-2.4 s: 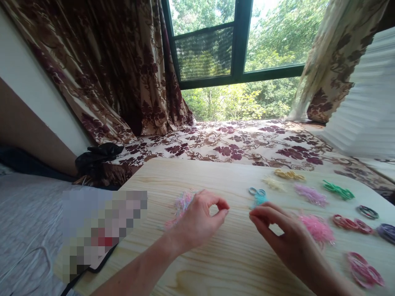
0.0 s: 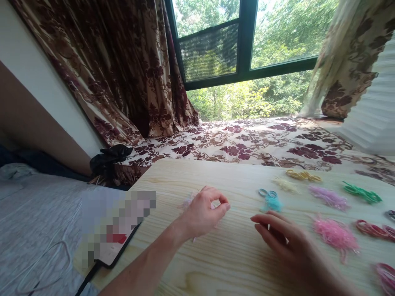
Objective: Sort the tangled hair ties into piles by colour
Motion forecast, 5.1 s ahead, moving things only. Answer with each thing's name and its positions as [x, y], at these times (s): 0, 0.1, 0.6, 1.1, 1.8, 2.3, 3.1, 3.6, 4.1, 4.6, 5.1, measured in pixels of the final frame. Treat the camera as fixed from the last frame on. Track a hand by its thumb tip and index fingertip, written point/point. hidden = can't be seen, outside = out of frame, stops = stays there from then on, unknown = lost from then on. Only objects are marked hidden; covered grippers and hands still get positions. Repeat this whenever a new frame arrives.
small blue hair tie: [230, 206] [235, 212] [245, 222] [255, 221] [285, 196] [279, 199] hidden hidden hidden hidden hidden
small pale yellow hair tie: hidden hidden hidden hidden hidden hidden [247, 225] [251, 225] [247, 222] [283, 198] [295, 185]
left hand: [227, 205]/[229, 210] [232, 210]/[233, 214] [241, 221]/[245, 230] [237, 218]/[239, 220] [235, 213]/[237, 214] [235, 214]/[239, 214] [243, 227]/[247, 221] [247, 222]/[248, 223] [244, 222]/[247, 226] [234, 209]/[236, 216] [211, 187]/[214, 189]
right hand: [258, 222]/[250, 224] [257, 222]/[251, 223] [253, 225]/[250, 230] [258, 221]/[256, 229] [288, 194]/[285, 198] [282, 196]/[277, 199] [254, 227]/[249, 229] [255, 223]/[249, 229] [257, 227]/[252, 226] [288, 202]/[283, 204] [298, 182]/[293, 185]

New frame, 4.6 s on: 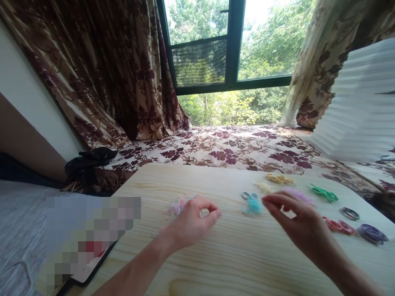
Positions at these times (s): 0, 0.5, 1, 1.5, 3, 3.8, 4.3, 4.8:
small pale yellow hair tie: [262, 200] [273, 187] hidden hidden hidden hidden hidden hidden
small pink hair tie: hidden hidden hidden hidden [212, 206] [226, 222] [227, 223] [232, 225]
left hand: [218, 212]/[220, 218] [198, 191]/[201, 193] [185, 187]/[188, 190] [184, 189]/[187, 191] [211, 204]/[213, 207] [223, 220]/[226, 225] [223, 223]/[227, 222] [227, 224]/[228, 229]
right hand: [265, 203]/[262, 205] [275, 185]/[272, 188] [241, 214]/[237, 217] unknown

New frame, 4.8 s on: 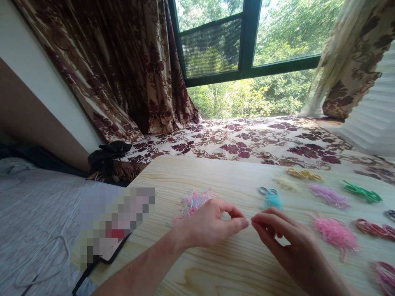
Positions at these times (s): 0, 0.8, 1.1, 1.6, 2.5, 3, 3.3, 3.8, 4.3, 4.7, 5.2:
small pink hair tie: [250, 221] [336, 202] [348, 208] [337, 220] hidden hidden hidden hidden hidden hidden hidden
small pale yellow hair tie: hidden hidden hidden hidden hidden hidden hidden hidden [243, 220] [248, 222] [252, 221]
left hand: [245, 219]/[246, 224] [230, 204]/[232, 212] [229, 203]/[231, 211] [228, 202]/[229, 210] [208, 185]/[211, 189] [208, 190]/[212, 191] [219, 201]/[221, 205] [222, 200]/[224, 206] [238, 218]/[244, 222] [243, 222]/[248, 223] [239, 219]/[245, 222]
right hand: [256, 223]/[251, 225] [333, 202]/[333, 207] [349, 207]/[345, 212] [341, 218]/[338, 226] [304, 208]/[296, 212] [255, 233]/[253, 242] [255, 231]/[253, 242] [256, 227]/[250, 234] [258, 223]/[249, 217] [257, 226]/[248, 221] [260, 223]/[253, 227]

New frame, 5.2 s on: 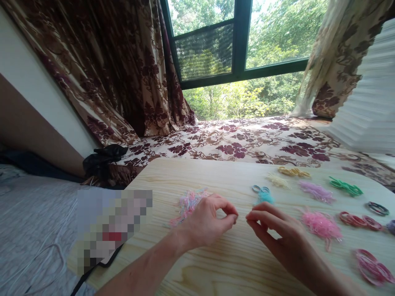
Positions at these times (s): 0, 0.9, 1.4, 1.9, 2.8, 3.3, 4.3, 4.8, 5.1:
small pale yellow hair tie: [245, 218] [318, 185] [285, 180] hidden hidden hidden hidden hidden hidden
small pale yellow hair tie: hidden hidden hidden hidden hidden [235, 210] [246, 212] [287, 181] [283, 181]
left hand: [233, 216]/[239, 219] [217, 192]/[220, 199] [208, 189]/[211, 193] [210, 196]/[213, 201] [210, 193]/[213, 198] [230, 210]/[235, 215] [226, 205]/[231, 207] [210, 189]/[216, 191] [207, 187]/[212, 187]
right hand: [252, 219]/[246, 224] [322, 184]/[317, 187] [290, 178]/[285, 181] [248, 213]/[243, 215] [248, 218]/[243, 225] [246, 217]/[239, 213] [248, 216]/[246, 220] [290, 180]/[287, 182] [287, 178]/[284, 183]

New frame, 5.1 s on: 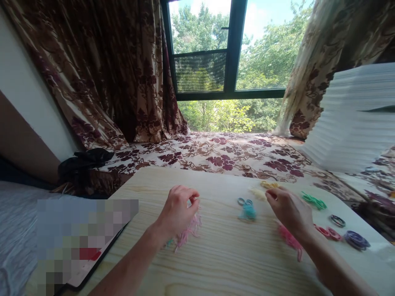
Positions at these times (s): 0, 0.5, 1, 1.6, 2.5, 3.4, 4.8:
small blue hair tie: hidden hidden hidden hidden hidden [224, 217] [253, 209]
left hand: [195, 198]/[200, 199] [185, 194]/[189, 197] [182, 193]/[186, 194] [190, 196]/[193, 200] [188, 198]/[190, 202] [221, 215]/[224, 208] [195, 195]/[200, 193]
right hand: [267, 192]/[265, 196] [239, 218]/[237, 219] [231, 236]/[230, 236] [230, 233]/[229, 237] [232, 230]/[228, 237] [237, 221]/[233, 223] [256, 207]/[253, 211]

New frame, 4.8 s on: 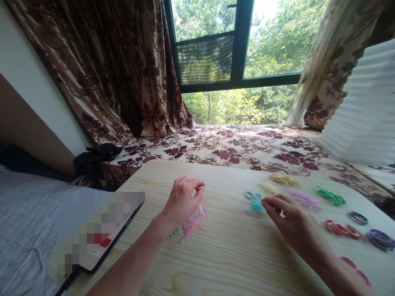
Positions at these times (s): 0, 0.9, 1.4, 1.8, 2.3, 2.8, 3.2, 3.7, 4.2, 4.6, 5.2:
small pale yellow hair tie: hidden hidden hidden hidden hidden [226, 205] [232, 213] [235, 219] [243, 212] [279, 189] [274, 186]
left hand: [200, 188]/[205, 186] [194, 188]/[197, 190] [189, 188]/[192, 192] [190, 190]/[191, 194] [196, 190]/[198, 194] [223, 206]/[225, 206] [230, 215]/[230, 208] [233, 220]/[234, 212] [213, 195]/[218, 191] [199, 187]/[205, 184] [193, 184]/[197, 182]
right hand: [264, 201]/[262, 205] [242, 222]/[236, 221] [240, 223]/[235, 228] [240, 224]/[235, 227] [240, 223]/[235, 228] [242, 222]/[235, 225] [242, 216]/[233, 213] [239, 218]/[236, 224] [246, 211]/[243, 217] [280, 188]/[276, 190] [274, 181]/[276, 183]

